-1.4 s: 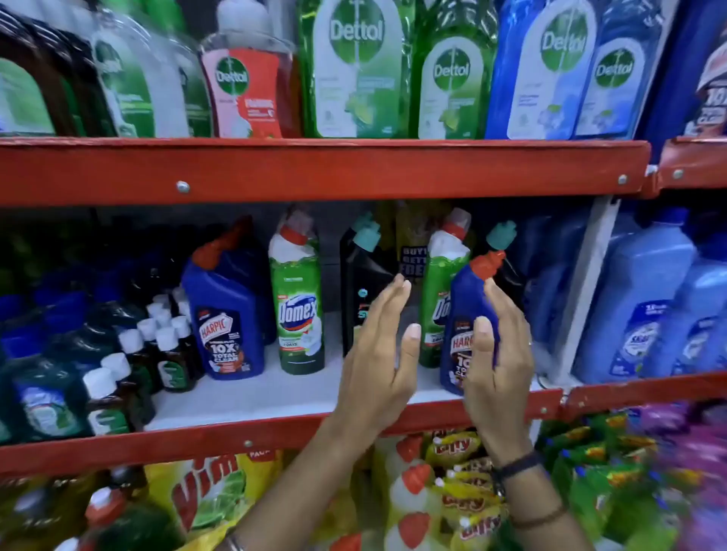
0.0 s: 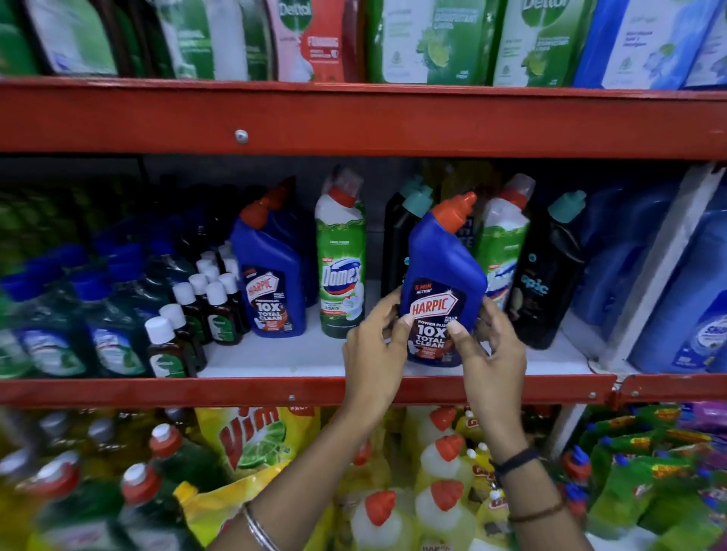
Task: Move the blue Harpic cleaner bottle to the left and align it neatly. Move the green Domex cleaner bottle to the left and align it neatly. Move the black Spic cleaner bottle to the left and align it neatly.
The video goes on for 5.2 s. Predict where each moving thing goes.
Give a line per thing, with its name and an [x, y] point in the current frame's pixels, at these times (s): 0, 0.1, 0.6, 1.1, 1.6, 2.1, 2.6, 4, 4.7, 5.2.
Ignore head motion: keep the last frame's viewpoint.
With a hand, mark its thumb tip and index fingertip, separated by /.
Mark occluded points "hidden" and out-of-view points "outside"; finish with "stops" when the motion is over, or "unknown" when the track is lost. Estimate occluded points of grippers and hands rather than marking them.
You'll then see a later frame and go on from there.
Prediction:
blue Harpic cleaner bottle: [441, 290] [409, 288] [279, 288] [256, 301] stops
green Domex cleaner bottle: [500, 251] [500, 251] [500, 251] [500, 251] [500, 251] [496, 262] [505, 266] [340, 278] stops
left hand: [407, 315]/[403, 287] [375, 316]/[371, 289] [250, 320]/[246, 292] [224, 329]/[225, 302] [321, 309]/[326, 289] [474, 308]/[461, 275] [482, 307]/[471, 269] [323, 324]/[305, 285] [466, 296]/[444, 262] [519, 297]/[515, 274]
right hand: [453, 325]/[472, 293] [423, 325]/[439, 294] [293, 320]/[312, 289] [270, 324]/[289, 301] [398, 315]/[403, 299] [499, 301]/[502, 275] [505, 302]/[518, 279] [347, 317]/[362, 296] [512, 299]/[530, 282] [543, 306]/[570, 290]

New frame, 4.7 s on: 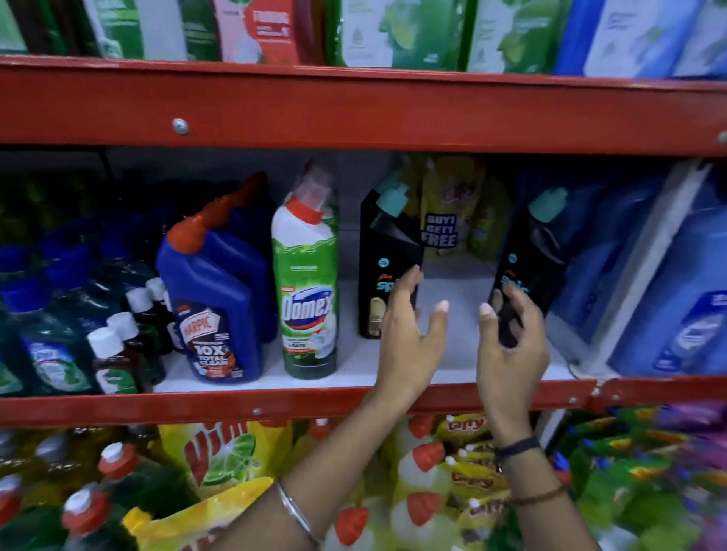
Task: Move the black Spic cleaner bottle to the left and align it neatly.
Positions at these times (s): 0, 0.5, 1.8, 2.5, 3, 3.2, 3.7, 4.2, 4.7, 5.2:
blue Harpic cleaner bottle: [210, 307] [210, 307] [210, 307] [210, 307] [210, 307] [210, 307] [210, 307] [210, 307] [196, 311] [183, 309]
black Spic cleaner bottle: [529, 269] [523, 274] [396, 289] stops
left hand: [442, 301]/[419, 264] [500, 298]/[496, 275] [375, 324]/[374, 305] [353, 319]/[360, 277] [337, 322]/[351, 290] [262, 330]/[284, 297] [257, 332]/[271, 288] [177, 359]/[204, 315] [117, 341]/[148, 297] [161, 335]/[159, 297]
right hand: [490, 304]/[509, 285] [523, 308]/[551, 291] [412, 324]/[423, 296] [454, 313]/[426, 299] [452, 325]/[438, 303] [387, 348]/[372, 312] [338, 329]/[325, 303] [285, 373]/[289, 336] [249, 334]/[253, 312] [237, 338]/[246, 315]

